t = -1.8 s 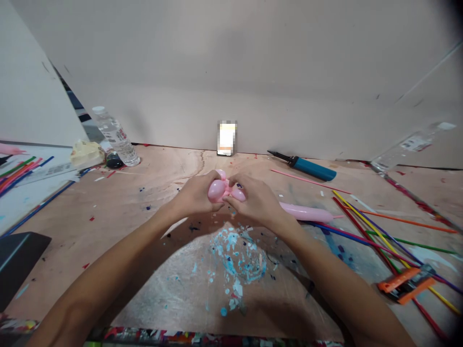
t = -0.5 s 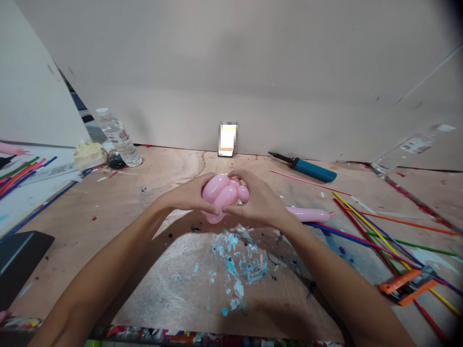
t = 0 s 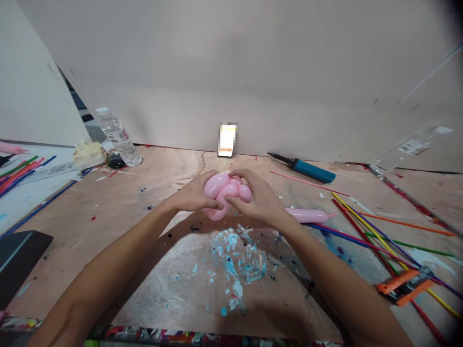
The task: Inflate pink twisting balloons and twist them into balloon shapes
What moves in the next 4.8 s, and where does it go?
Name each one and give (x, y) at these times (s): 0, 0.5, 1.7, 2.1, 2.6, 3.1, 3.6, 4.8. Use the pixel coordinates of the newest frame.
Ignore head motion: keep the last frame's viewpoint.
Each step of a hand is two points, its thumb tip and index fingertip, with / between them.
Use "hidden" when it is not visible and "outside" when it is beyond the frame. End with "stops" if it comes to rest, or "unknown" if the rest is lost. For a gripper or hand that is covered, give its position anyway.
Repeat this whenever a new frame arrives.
pink twisting balloon: (226, 193) (227, 193) (228, 197) (229, 196) (228, 192) (229, 197) (226, 203) (224, 202)
left hand: (223, 207)/(224, 181) (221, 212)/(229, 186) (230, 207)/(225, 193) (232, 203)/(228, 189) (233, 201)/(230, 187) (227, 206)/(235, 179) (218, 215)/(234, 191) (211, 215)/(223, 196)
right hand: (231, 198)/(230, 176) (234, 197)/(229, 178) (235, 202)/(229, 186) (235, 198)/(231, 186) (237, 197)/(233, 186) (233, 201)/(228, 187) (234, 206)/(236, 203) (230, 210)/(231, 197)

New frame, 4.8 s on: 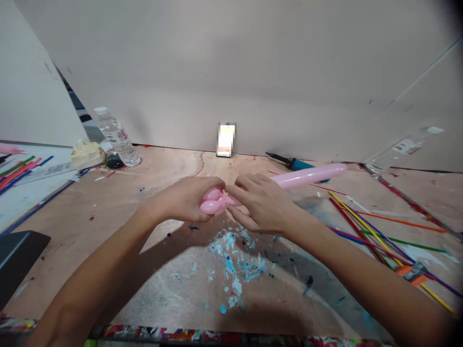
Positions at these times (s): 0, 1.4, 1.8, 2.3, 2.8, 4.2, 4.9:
pink twisting balloon: (223, 200) (210, 197) (203, 182) (203, 176) (200, 170) (201, 175) (220, 197)
left hand: (210, 213)/(222, 194) (198, 192)/(203, 175) (175, 162)/(181, 154) (172, 154)/(176, 147) (167, 148)/(173, 144) (175, 163)/(183, 145) (201, 230)/(235, 176)
right hand: (229, 208)/(230, 195) (226, 201)/(225, 208) (229, 207)/(224, 224) (227, 189)/(219, 210) (224, 189)/(214, 199) (230, 193)/(230, 200) (277, 159)/(271, 155)

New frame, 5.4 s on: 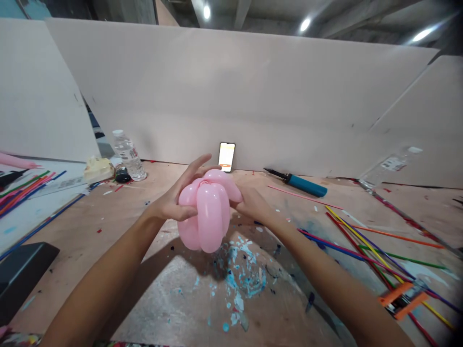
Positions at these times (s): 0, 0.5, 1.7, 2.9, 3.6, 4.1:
pink twisting balloon: (210, 206) (200, 205) (218, 199) (204, 221) (211, 224) (205, 224)
left hand: (201, 216)/(213, 158) (174, 196)/(196, 163) (214, 210)/(214, 190) (196, 199)/(200, 194) (201, 204)/(203, 198) (194, 202)/(204, 202)
right hand: (228, 202)/(225, 195) (236, 201)/(216, 206) (228, 213)/(230, 201) (233, 214)/(234, 217) (245, 210)/(246, 209) (236, 218)/(241, 214)

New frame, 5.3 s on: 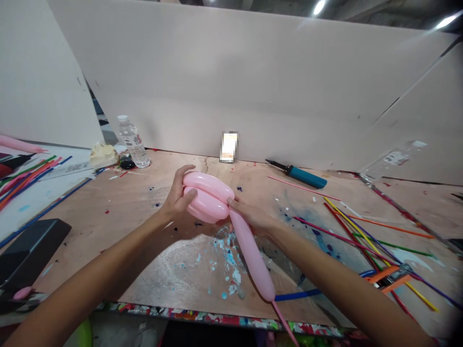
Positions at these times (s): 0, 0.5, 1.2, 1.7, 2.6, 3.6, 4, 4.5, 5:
pink twisting balloon: (216, 200) (227, 199) (225, 204) (229, 196) (232, 199) (228, 197) (234, 188) (232, 185) (230, 182)
left hand: (197, 192)/(193, 168) (217, 215)/(236, 186) (222, 210)/(228, 188) (224, 204)/(232, 179) (225, 208)/(231, 177) (222, 202)/(225, 179) (232, 194)/(228, 165) (228, 193)/(229, 167) (225, 191)/(223, 168)
right hand: (224, 198)/(219, 199) (230, 195)/(224, 190) (230, 199)/(230, 207) (235, 201)/(239, 189) (244, 205)/(238, 194) (246, 215)/(236, 204) (237, 195)/(233, 193) stops

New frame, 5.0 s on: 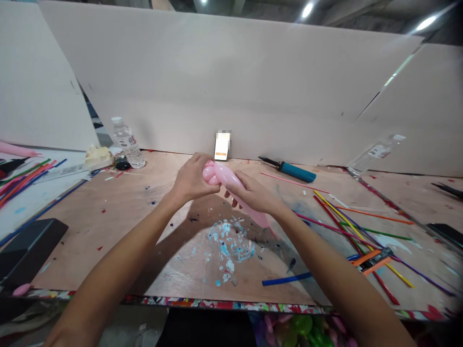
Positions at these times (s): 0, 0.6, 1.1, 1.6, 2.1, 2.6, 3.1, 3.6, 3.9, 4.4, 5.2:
pink twisting balloon: (221, 175) (214, 173) (212, 171) (219, 184) (218, 197) (218, 197) (219, 197) (195, 174) (202, 169) (224, 153) (220, 191)
left hand: (216, 184)/(215, 164) (212, 170)/(205, 155) (210, 178)/(203, 157) (210, 196)/(219, 176) (211, 203)/(223, 180) (209, 211)/(221, 190) (212, 202)/(228, 175) (211, 204)/(198, 167) (185, 158)/(168, 135) (179, 160)/(180, 150) (190, 198)/(193, 188)
right hand: (226, 185)/(224, 184) (217, 189)/(221, 202) (219, 192)/(222, 195) (226, 184)/(225, 183) (229, 185)/(224, 182) (226, 198)/(224, 189) (227, 189)/(226, 191) (222, 196)/(217, 203) (230, 178)/(225, 183) (269, 166)/(263, 171) (230, 200)/(231, 183)

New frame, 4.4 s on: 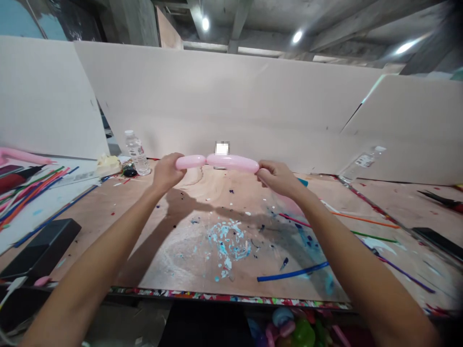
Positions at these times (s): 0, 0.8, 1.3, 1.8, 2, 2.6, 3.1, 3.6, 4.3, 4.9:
pink twisting balloon: (223, 162) (220, 195) (219, 206) (215, 194) (214, 187) (210, 199) (211, 200) (216, 198) (211, 207) (207, 211)
left hand: (184, 167)/(185, 159) (193, 201)/(196, 192) (189, 199)/(193, 192) (202, 189)/(202, 179) (220, 200)/(217, 193) (212, 199)/(211, 195) (212, 200)/(212, 196) (220, 211)/(211, 199) (208, 199)/(197, 192) (209, 196)/(202, 192)
right hand: (261, 173)/(256, 176) (229, 203)/(229, 188) (229, 216)/(227, 210) (215, 224)/(216, 223) (216, 219)/(215, 216) (213, 230)/(216, 219) (214, 230)/(218, 223) (211, 227)/(218, 212) (210, 229)/(212, 213) (209, 232)/(204, 217)

